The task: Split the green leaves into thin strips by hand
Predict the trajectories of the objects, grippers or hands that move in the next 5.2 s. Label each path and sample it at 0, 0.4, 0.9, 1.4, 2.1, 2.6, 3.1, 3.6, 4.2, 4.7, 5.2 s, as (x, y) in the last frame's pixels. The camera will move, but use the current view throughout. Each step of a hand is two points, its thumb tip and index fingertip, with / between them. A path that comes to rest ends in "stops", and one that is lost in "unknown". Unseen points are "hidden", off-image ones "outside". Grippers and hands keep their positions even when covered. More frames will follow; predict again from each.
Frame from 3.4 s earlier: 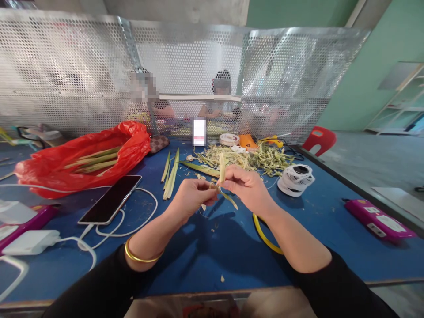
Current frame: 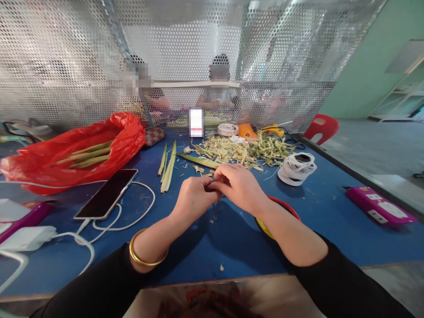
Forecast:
pale green split leaf: (212, 180) (214, 178) (211, 179) (211, 181) (226, 194) (225, 191) (216, 184) (217, 183) (200, 175) (203, 176) (204, 175)
left hand: (218, 194)/(217, 196) (216, 182)/(213, 185) (218, 187)/(216, 189) (216, 192)/(215, 194) (232, 208)/(232, 209) (234, 194)/(229, 203) (220, 180)/(219, 187) (217, 177)/(216, 184) (202, 163)/(202, 168) (208, 168)/(206, 174) (208, 169)/(208, 170)
right hand: (210, 184)/(217, 183) (220, 172)/(225, 173) (211, 180)/(213, 176) (216, 182)/(215, 186) (228, 160)/(230, 166) (222, 163)/(226, 169) (219, 176)/(220, 182) (225, 166)/(222, 172) (201, 195)/(208, 204) (202, 194)/(215, 206) (203, 193)/(217, 206)

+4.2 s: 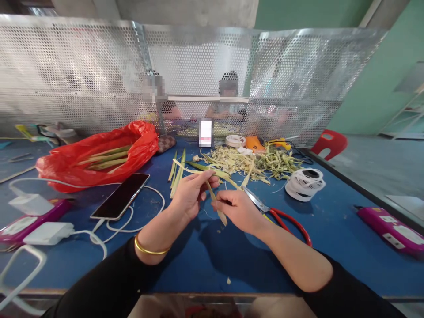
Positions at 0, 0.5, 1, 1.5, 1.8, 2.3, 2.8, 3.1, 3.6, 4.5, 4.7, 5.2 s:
pale green split leaf: (211, 184) (214, 185) (215, 183) (214, 183) (214, 185) (215, 182) (218, 186) (219, 185) (226, 190) (229, 193) stops
left hand: (213, 173)/(214, 177) (220, 177)/(217, 183) (219, 178)/(219, 179) (223, 181)/(221, 184) (224, 184)/(221, 189) (220, 178)/(220, 184) (226, 187)/(224, 189) (226, 187)/(224, 190) (232, 191)/(229, 198) (235, 206)/(235, 210) (237, 207)/(231, 212) (237, 192)/(237, 206)
right hand: (212, 203)/(218, 213) (213, 202)/(225, 215) (214, 201)/(227, 215) (225, 186)/(224, 191) (230, 185)/(232, 195) (234, 184)/(235, 194) (228, 189)/(232, 198) (229, 186)/(231, 196) (227, 184)/(230, 190) (227, 187)/(232, 191) (228, 186)/(232, 190) (231, 180)/(236, 186)

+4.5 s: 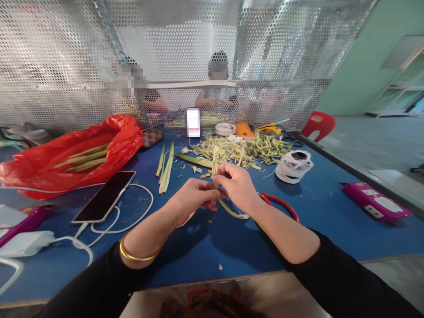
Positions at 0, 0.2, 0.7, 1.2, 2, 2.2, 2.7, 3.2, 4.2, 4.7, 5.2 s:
pale green split leaf: (216, 184) (217, 184) (217, 181) (217, 189) (212, 184) (212, 184) (203, 171) stops
left hand: (222, 196)/(223, 200) (224, 197)/(219, 203) (224, 181)/(225, 196) (227, 200)/(225, 211) (218, 182)/(221, 189) (218, 182)/(220, 189) (208, 171)/(211, 173) (209, 173)/(208, 174) (212, 177)/(208, 184) (210, 176)/(206, 183) (209, 174)/(208, 179)
right hand: (214, 177)/(219, 181) (215, 177)/(219, 181) (216, 170)/(222, 175) (213, 178)/(218, 182) (219, 174)/(219, 181) (219, 171)/(218, 178) (209, 181)/(214, 187) (208, 185)/(213, 193) (215, 179)/(221, 192) (216, 177)/(221, 190) (215, 178)/(216, 187)

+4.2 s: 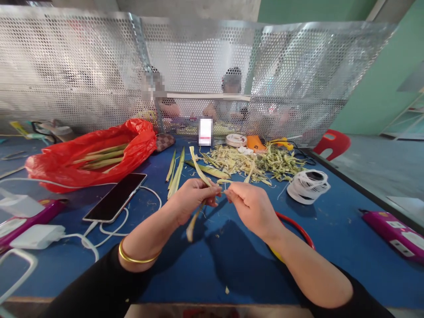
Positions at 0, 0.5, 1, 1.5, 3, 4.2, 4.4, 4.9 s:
right hand: (227, 191)/(233, 205) (229, 190)/(233, 203) (227, 190)/(228, 199) (226, 186)/(226, 190) (220, 196)/(225, 199) (226, 193)/(225, 197) (225, 190)/(224, 196) (223, 193)/(220, 190)

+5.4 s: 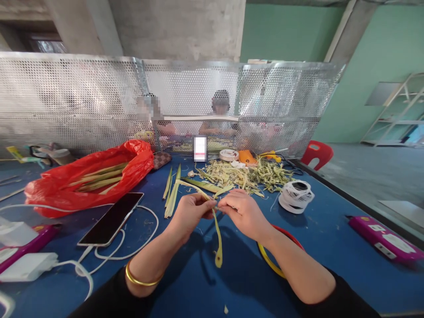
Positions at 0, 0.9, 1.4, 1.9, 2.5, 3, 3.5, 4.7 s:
pale green split leaf: (213, 205) (211, 201) (215, 211) (215, 213) (218, 214) (217, 214) (214, 212) (205, 196)
left hand: (220, 201)/(214, 206) (213, 196)/(216, 199) (219, 207)/(222, 212) (221, 213)/(223, 219) (227, 220)/(226, 225) (223, 211)/(225, 222) (220, 212)/(220, 218) (199, 186)/(207, 193)
right hand: (220, 204)/(219, 212) (216, 209)/(221, 221) (224, 200)/(218, 194) (224, 203)/(224, 211) (219, 206)/(222, 210) (224, 196)/(219, 202) (222, 204)/(224, 211) (241, 183)/(241, 178)

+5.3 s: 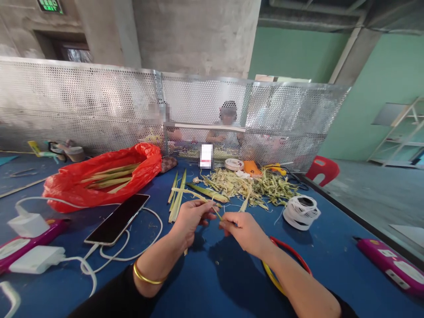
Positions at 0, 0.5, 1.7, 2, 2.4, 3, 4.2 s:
pale green split leaf: (213, 208) (212, 209) (229, 200) (225, 207) (222, 212) (226, 226) (214, 218)
left hand: (215, 202)/(216, 207) (215, 201)/(214, 206) (212, 200)/(220, 197) (225, 208)/(226, 203) (227, 210)/(229, 212) (241, 230)/(241, 244) unknown
right hand: (221, 223)/(226, 237) (220, 224)/(227, 239) (240, 199)/(236, 202) (235, 204)/(230, 208) (231, 209)/(231, 213) (224, 214)/(226, 225) (219, 231)/(213, 236)

